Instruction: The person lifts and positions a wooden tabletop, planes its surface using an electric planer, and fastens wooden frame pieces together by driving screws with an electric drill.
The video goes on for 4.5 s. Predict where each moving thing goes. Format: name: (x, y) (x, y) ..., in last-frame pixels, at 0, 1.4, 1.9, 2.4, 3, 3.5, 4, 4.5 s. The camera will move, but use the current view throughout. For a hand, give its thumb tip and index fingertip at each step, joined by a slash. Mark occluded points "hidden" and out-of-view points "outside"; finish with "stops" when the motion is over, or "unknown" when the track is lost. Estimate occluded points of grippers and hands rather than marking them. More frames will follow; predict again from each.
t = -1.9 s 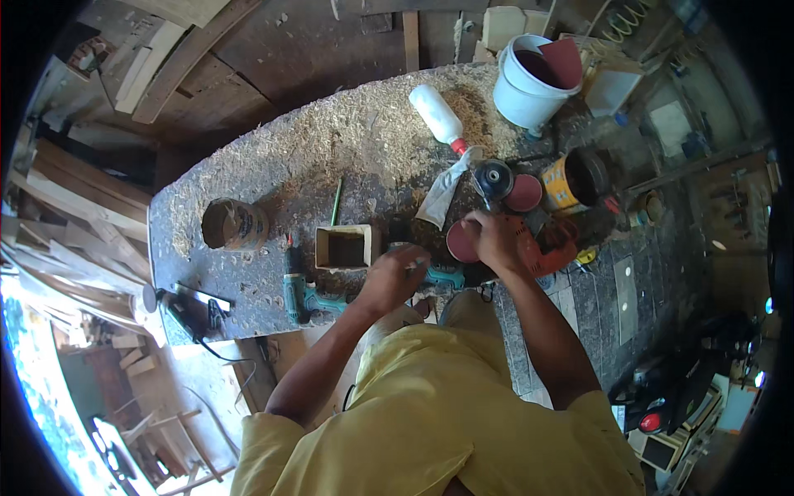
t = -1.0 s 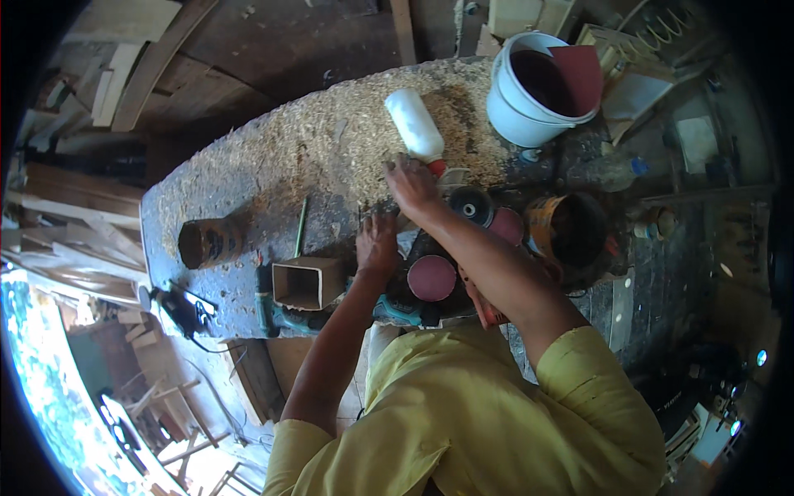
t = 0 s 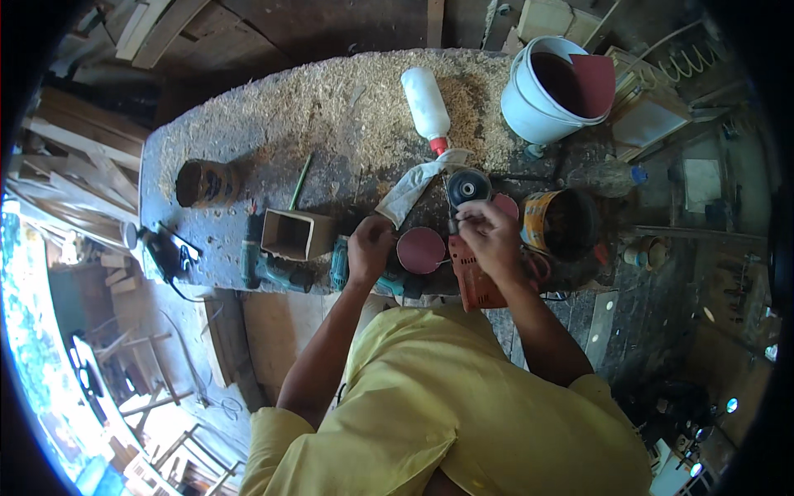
teal cordless drill with orange countersink bit: (251, 262) (251, 262) (246, 271) (179, 386) (170, 426) (140, 406) (163, 348) (160, 336)
teal cordless drill with long screwdriver bit: (341, 263) (341, 263) (363, 259) (260, 179) (167, 321) (184, 327) (187, 309) (174, 319)
left hand: (387, 233)/(389, 227) (277, 277)/(291, 287) (270, 256)/(283, 263) (201, 379)/(211, 378) (182, 427)/(189, 426) (146, 414)/(151, 413) (173, 345)/(181, 347) (177, 343)/(174, 341)
right hand: (463, 223)/(461, 211) (384, 278)/(375, 245) (396, 266)/(393, 226) (291, 201)/(296, 153) (177, 320)/(166, 308) (191, 321)/(186, 316) (194, 310)/(188, 301) (167, 340)/(174, 330)

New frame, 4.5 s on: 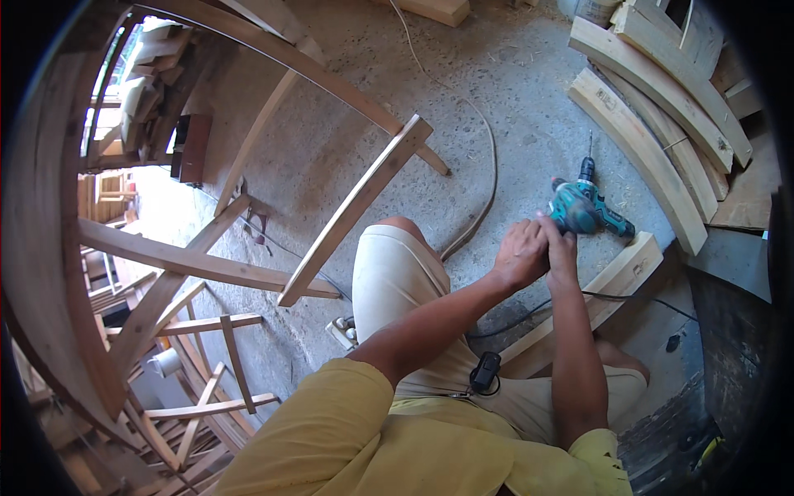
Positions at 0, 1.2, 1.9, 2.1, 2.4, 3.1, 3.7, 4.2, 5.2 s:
teal cordless drill with orange countersink bit: (573, 208) (481, 175) (472, 158) (469, 156) (470, 153) (463, 143) (491, 166) (521, 254) (515, 259)
left hand: (550, 251)/(545, 236) (410, 163)/(394, 143) (414, 164)/(395, 143) (414, 163)/(397, 142) (413, 163)/(395, 144) (411, 165)/(394, 146) (412, 161)/(395, 148) (352, 133)/(376, 140) (439, 167)/(446, 166)
right hand: (539, 218)/(552, 209) (461, 207)/(466, 204) (453, 197)/(457, 196) (454, 196)/(457, 195) (455, 194)/(459, 191) (454, 194)/(458, 190) (471, 206)/(474, 201) (532, 278)/(533, 250) (597, 225)/(603, 192)

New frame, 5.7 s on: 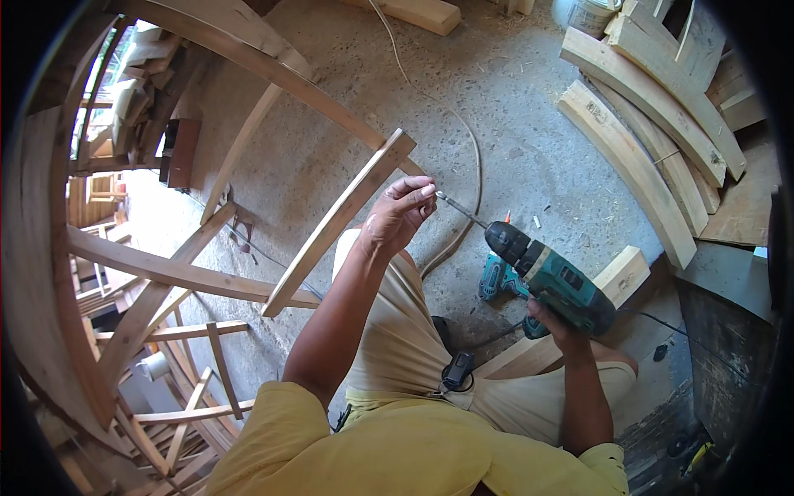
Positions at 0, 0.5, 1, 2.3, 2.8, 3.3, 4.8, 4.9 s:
teal cordless drill with long screwdriver bit: (561, 284) (560, 283) (536, 252) (487, 211) (498, 202) (498, 196) (484, 207) (488, 211)
small dark screw: (435, 192) (433, 196) (421, 170) (400, 150) (404, 150) (410, 153) (401, 150) (403, 150)
left hand: (425, 188)/(427, 181) (423, 200)/(429, 190) (424, 171)/(426, 174) (392, 173)/(375, 151) (393, 171)/(376, 150) (366, 215)/(396, 221) (394, 165)/(374, 143) (396, 168)/(376, 146)
right hand: (530, 306)/(533, 290) (528, 305)/(531, 287) (504, 270)/(502, 260) (461, 222)/(470, 234) (467, 220)/(470, 220) (469, 210)/(468, 211) (456, 223)/(462, 223) (459, 226)/(465, 227)

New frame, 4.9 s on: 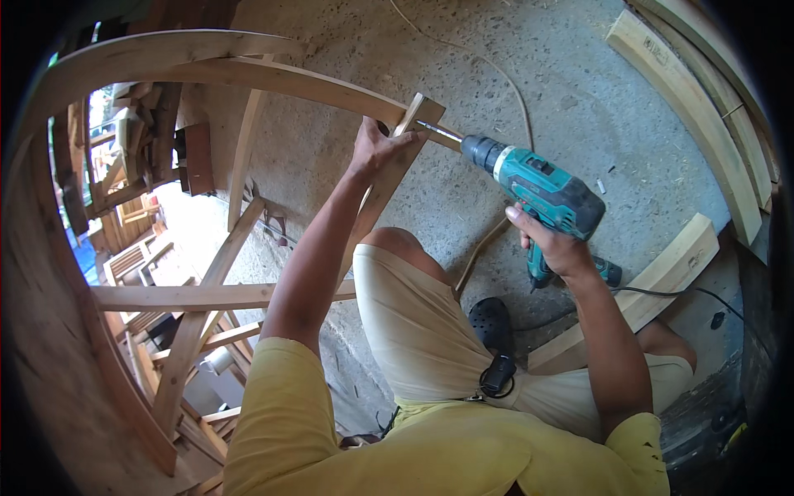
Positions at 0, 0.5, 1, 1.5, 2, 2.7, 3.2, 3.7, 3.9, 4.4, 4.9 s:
teal cordless drill with long screwdriver bit: (545, 191) (545, 193) (554, 218) (552, 211) (542, 205) (537, 200) (533, 196) (538, 202) (531, 189) (524, 195) (515, 194)
left hand: (422, 139)/(394, 115) (421, 139)/(403, 122) (423, 141)/(406, 124) (425, 141)/(408, 124) (424, 142)/(407, 124) (423, 140)/(408, 125) (423, 141)/(409, 125) (423, 141)/(409, 125) (424, 142)/(411, 126) (424, 140)/(411, 125) (422, 141)/(404, 123)
right hand: (510, 215)/(517, 214) (515, 221)/(521, 209) (530, 253)/(531, 222) (528, 245)/(531, 216) (525, 235)/(526, 214) (522, 227)/(525, 199) (521, 224)/(523, 200) (526, 230)/(526, 207) (517, 217)/(524, 197) (517, 210)/(525, 193) (513, 201)/(526, 190)

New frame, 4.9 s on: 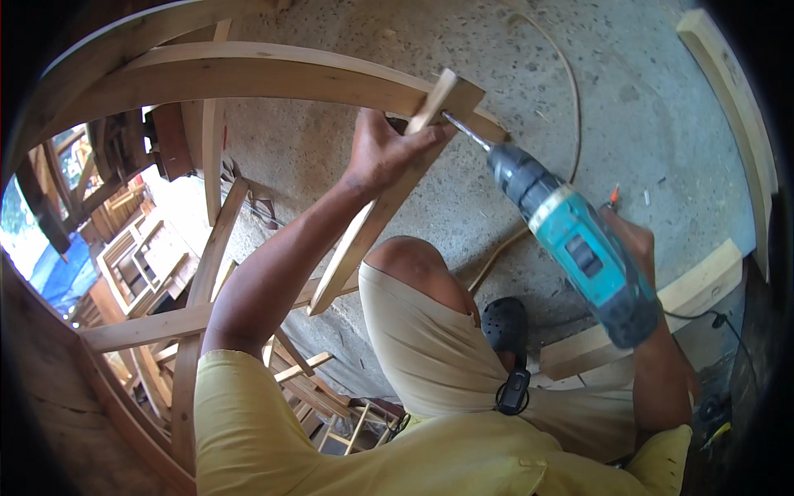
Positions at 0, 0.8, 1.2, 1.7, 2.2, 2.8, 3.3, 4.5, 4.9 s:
teal cordless drill with orange countersink bit: hidden (588, 255) (588, 255) (588, 255) (588, 255) (588, 255) (535, 303) (369, 342) (366, 346)
teal cordless drill with long screwdriver bit: (586, 257) (675, 337) (674, 348) (684, 333) (653, 206) (658, 231) stops
left hand: (448, 131)/(420, 99) (434, 156)/(398, 138) (430, 149)/(400, 136) (327, 148)/(334, 141) (417, 457)/(418, 449) (383, 445)/(385, 441) (276, 297)/(285, 275) (274, 278)/(277, 256) (275, 280)/(275, 258)
right hand: (573, 247)/(588, 231) (648, 332)/(659, 318) (646, 346)/(654, 333) (653, 346)/(675, 320) (667, 224)/(672, 191) (608, 253)/(612, 219) (511, 319)/(524, 306) (364, 344)/(371, 335) (364, 345)/(371, 337)

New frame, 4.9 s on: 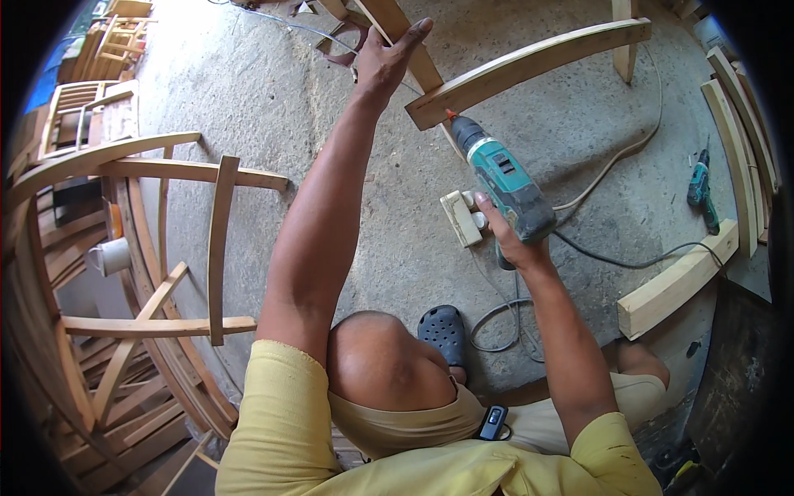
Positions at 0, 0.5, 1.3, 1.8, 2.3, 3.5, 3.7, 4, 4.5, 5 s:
teal cordless drill with orange countersink bit: (507, 185) (501, 180) (535, 282) (550, 268) (550, 268) (550, 268) (550, 268) (550, 268) (550, 268) hidden
teal cordless drill with long screwdriver bit: (698, 185) (698, 185) (698, 185) (698, 185) (692, 182) (534, 266) (531, 262) (524, 251) (526, 251) (532, 251)
small dark screw: hidden hidden hidden hidden hidden (456, 141) (451, 122) (449, 120) (446, 112) (446, 113)
left hand: (423, 28)/(408, 33) (423, 27)/(414, 34) (362, 155)/(367, 152) (333, 260)/(334, 265) (391, 289)/(384, 296) (449, 132)/(459, 142) (449, 129)/(463, 131) (443, 116)/(457, 126) (442, 129)/(427, 81) (441, 128)/(427, 80)
right hand: (479, 200)/(483, 200) (482, 201)/(491, 191) (551, 298)/(550, 267) (697, 215)/(707, 195) (698, 200)/(704, 191) (529, 269)/(541, 218) (522, 265)/(536, 219) (514, 258)/(525, 217) (513, 254)/(529, 244) (516, 259)/(531, 241)

